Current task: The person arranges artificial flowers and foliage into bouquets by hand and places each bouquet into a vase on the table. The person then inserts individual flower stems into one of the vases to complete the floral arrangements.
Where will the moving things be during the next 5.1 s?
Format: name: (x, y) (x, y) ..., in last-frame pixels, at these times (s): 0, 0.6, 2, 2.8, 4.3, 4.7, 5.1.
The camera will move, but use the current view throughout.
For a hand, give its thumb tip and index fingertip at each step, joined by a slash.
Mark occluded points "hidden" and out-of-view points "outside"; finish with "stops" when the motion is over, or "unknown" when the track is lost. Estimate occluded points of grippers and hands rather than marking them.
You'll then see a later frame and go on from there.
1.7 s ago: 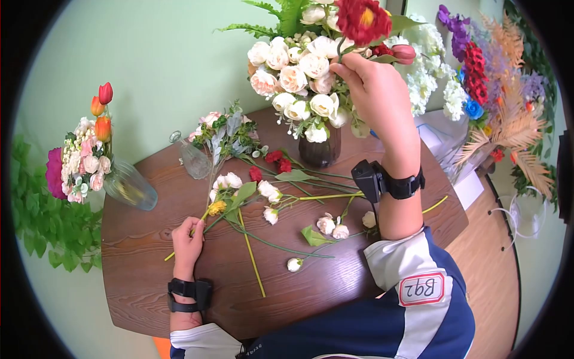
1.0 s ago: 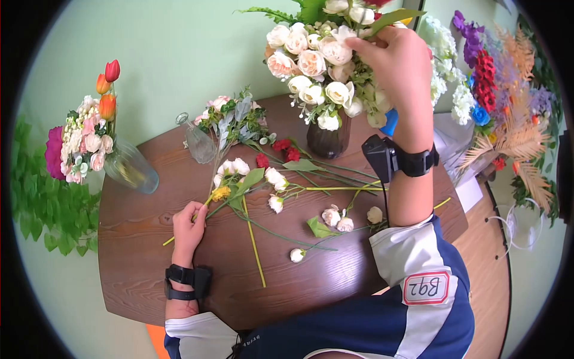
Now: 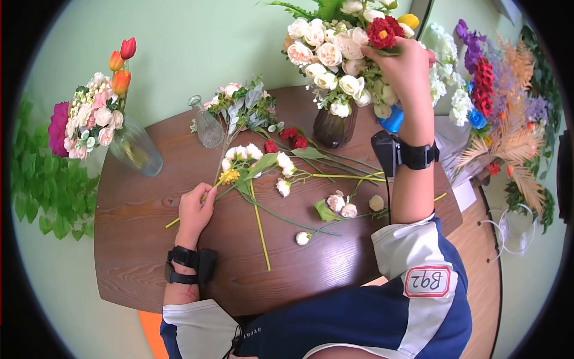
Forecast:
red flower stem: (271, 147) (271, 147) (254, 139) (491, 62) hidden hidden (330, 2)
white peony sprig: (239, 162) (239, 157) (195, 152) stops
single white flower stem: (284, 161) (283, 159) (223, 127) stops
left hand: (214, 190)/(212, 193) (211, 188)/(209, 191) (195, 191)/(187, 192) stops
right hand: (368, 48)/(375, 40) (366, 42)/(375, 37) (341, 161)/(342, 158) (466, 52)/(461, 49) outside (327, 5)/(338, 4) outside

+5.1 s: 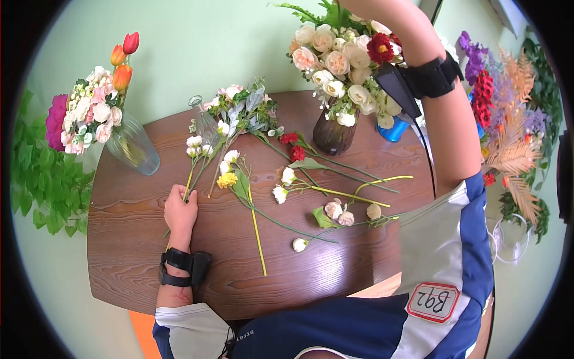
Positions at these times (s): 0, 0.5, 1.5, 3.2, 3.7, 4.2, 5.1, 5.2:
red flower stem: (339, 9) (331, 17) (324, 5) (346, 25) (353, 22) (353, 29) (363, 20) (366, 21)
right hand: outside (322, 3)/outside (333, 12)/(336, 14) (347, 13)/(352, 14) (356, 1)/(357, 6) (359, 21)/(362, 26) (363, 4)/(374, 2) (365, 3)/outside

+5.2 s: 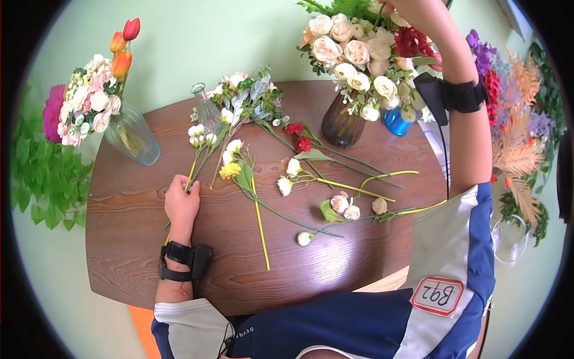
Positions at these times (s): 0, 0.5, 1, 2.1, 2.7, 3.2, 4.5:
red flower stem: (382, 11) (367, 10) (372, 11) (377, 25) stops
white peony sprig: (198, 142) (198, 142) (200, 140) (209, 138) (217, 131) (215, 120) (190, 131)
single white flower stem: (227, 117) (227, 116) (227, 115) (232, 115) (236, 111) (236, 99) (216, 103)
dark glass vase with bouquet: (343, 125) (343, 125) (343, 125) (343, 125) (341, 124) (346, 117) (344, 107)
left hand: (196, 183)/(188, 185) (196, 183)/(187, 185) (196, 183)/(188, 185) (194, 181)/(187, 185) (195, 178)/(191, 182) (189, 173)/(191, 176) (189, 174)/(186, 178)
right hand: outside (369, 25)/(373, 15) (381, 22)/(384, 13) (349, 140)/(344, 136) (347, 115)/(366, 115) (354, 115)/(373, 100) (225, 180)/(220, 165)

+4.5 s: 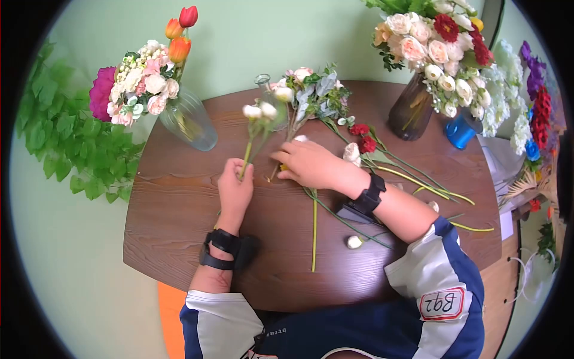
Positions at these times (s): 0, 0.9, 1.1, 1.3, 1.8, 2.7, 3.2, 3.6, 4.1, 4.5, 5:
white peony sprig: (257, 122) (289, 146) (289, 146) (289, 146) (289, 146) (289, 146) (309, 143) (324, 140) (290, 110) (266, 133) (217, 121)
single white flower stem: (283, 95) (316, 131) (316, 131) (316, 131) (316, 131) (287, 52) (196, 54) (224, 50) (257, 49) (270, 49) (199, 52)
pink rose and foliage bouquet: (312, 94) (319, 77) (312, 49) (223, 84) (169, 126) (222, 121) (190, 126) (202, 119) (218, 112) (210, 133) (171, 144)
white peony sprig: (315, 197) (315, 197) (315, 197) (315, 197) (315, 197) (315, 197) (315, 197) (315, 197) (315, 197) (315, 197) (346, 166)
left hand: (247, 164)/(244, 167) (236, 159)/(234, 170) (246, 160)/(245, 163) (250, 169)/(255, 153) (224, 156)/(233, 166) (259, 177)/(253, 169) (242, 166)/(244, 176) unknown
right hand: (285, 175)/(281, 159) (318, 125)/(321, 132) (304, 127)/(305, 132) (276, 198)/(275, 198) (285, 189)/(266, 160) (281, 196)/(270, 181) (293, 179)/(284, 168) (317, 168)/(307, 163) (286, 175)/(266, 157) (278, 207)/(260, 193) (357, 186)/(357, 171)

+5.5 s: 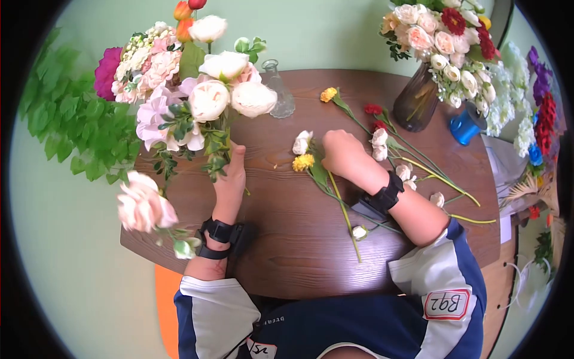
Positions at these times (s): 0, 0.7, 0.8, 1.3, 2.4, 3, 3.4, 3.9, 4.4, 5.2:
white peony sprig: (229, 92) (217, 89) (222, 86) (273, 94) (207, 111) (198, 70) (254, 99) (232, 95) (225, 93) (218, 95)
single white flower stem: (208, 30) (205, 30) (205, 29) (254, 26) (207, 43) (185, 36) (239, 43) (221, 41) (209, 42) (205, 43)
pink rose and foliage bouquet: (181, 124) (178, 112) (181, 112) (208, 111) (181, 128) (179, 108) (213, 118) (203, 116) (197, 114) (192, 116)
white peony sprig: (316, 153) (333, 85) (362, 71) (411, 95) (218, 175) (199, 122) (289, 138) (271, 128) (265, 121) (260, 126)
yellow flower stem: (304, 162) (298, 106) (310, 87) (276, 148) stops
white peony sprig: (388, 151) (388, 151) (388, 151) (388, 151) (388, 151) (388, 151) (376, 135) hidden hidden (496, 14)
left hand: (240, 144)/(234, 151) (241, 141)/(239, 148) (248, 144)/(239, 153) (258, 156)/(252, 152) (246, 160)/(244, 156) (237, 143)/(239, 147) (246, 145)/(244, 153) (241, 141)/(243, 151) (239, 141)/(239, 148) (237, 142)/(238, 146)
right hand: (332, 158)/(333, 152) (330, 115)/(337, 118) (341, 105)/(348, 108) (362, 107)/(365, 91) (300, 168)/(296, 158) (439, 157)/(440, 151) (415, 155)/(414, 149) (552, 114)/(554, 111) (531, 73)/(531, 74) (479, 33)/(479, 33)

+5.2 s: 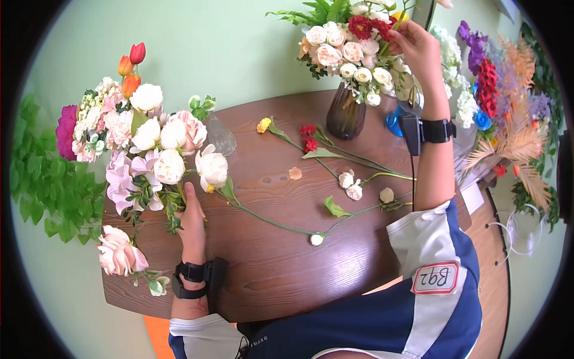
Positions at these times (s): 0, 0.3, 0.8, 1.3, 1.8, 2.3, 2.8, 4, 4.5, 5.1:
white peony sprig: (406, 7) (417, 10) (379, 12) (381, 18) (360, 15) (361, 18) (365, 20) (363, 16) (363, 17) (361, 22)
right hand: (392, 31)/(393, 31) (387, 38)/(389, 37) (373, 35)/(380, 34) (365, 48)/(363, 44) (362, 41)/(366, 41) (368, 48)/(365, 45) (366, 50)/(370, 47) (356, 43)/(363, 41) (362, 38)/(366, 36) (364, 45)/(365, 40)

